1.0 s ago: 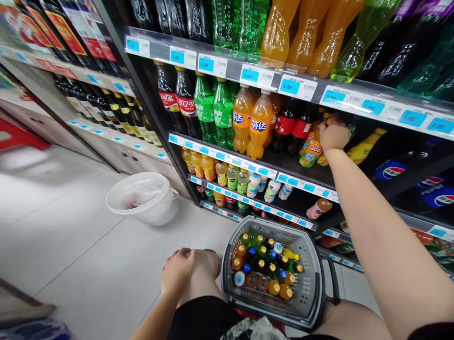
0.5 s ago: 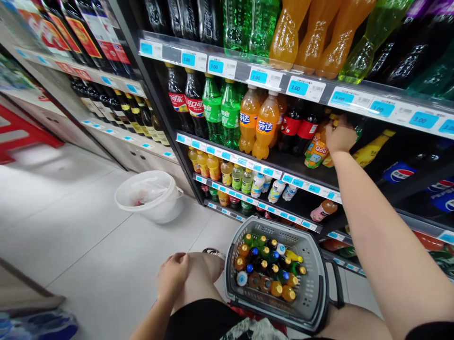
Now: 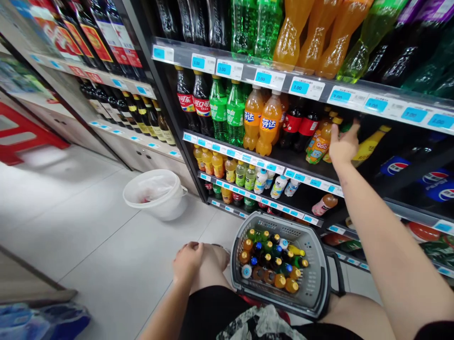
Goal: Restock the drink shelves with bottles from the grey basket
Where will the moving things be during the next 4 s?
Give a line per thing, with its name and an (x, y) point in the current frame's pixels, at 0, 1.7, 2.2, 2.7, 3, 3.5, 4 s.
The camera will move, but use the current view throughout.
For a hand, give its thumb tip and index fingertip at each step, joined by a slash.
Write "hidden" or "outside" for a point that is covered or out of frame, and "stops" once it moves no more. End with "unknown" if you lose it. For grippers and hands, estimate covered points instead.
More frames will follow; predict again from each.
Qoo orange juice bottle: (292, 285) (292, 285) (293, 285) (294, 286) (291, 286) (292, 287) (300, 278)
left hand: (200, 243)/(198, 245) (224, 236)/(220, 234) (219, 238)/(215, 238) (212, 239)/(207, 241) (212, 236)/(207, 240) (221, 235)/(216, 236) (228, 234)/(222, 235)

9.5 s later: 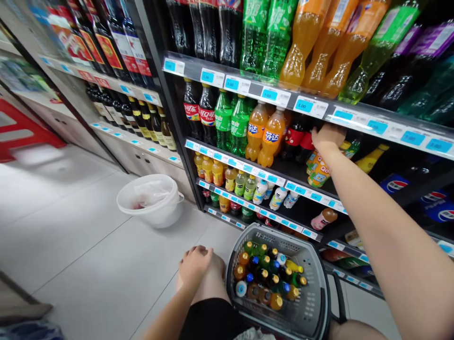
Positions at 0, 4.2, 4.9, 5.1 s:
left hand: (209, 249)/(205, 250) (200, 251)/(196, 254) (196, 257)/(193, 258) (196, 260)/(194, 259)
right hand: (313, 126)/(318, 125) outside/(271, 317) outside/(275, 312) outside/(276, 313)

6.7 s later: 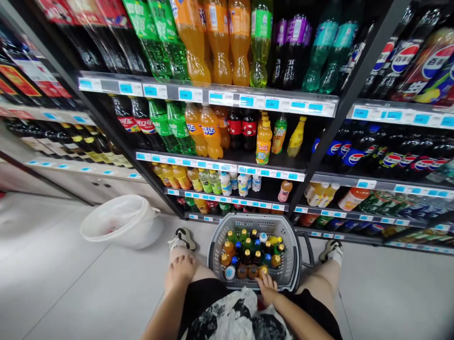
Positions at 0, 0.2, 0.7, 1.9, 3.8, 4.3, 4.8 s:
amber drink bottle with yellow cap: (225, 260) (225, 260) (225, 260) (225, 260) hidden hidden (260, 269)
left hand: (192, 260)/(191, 259) (210, 264)/(207, 261) (218, 268)/(207, 252) (240, 273)/(237, 261) unknown

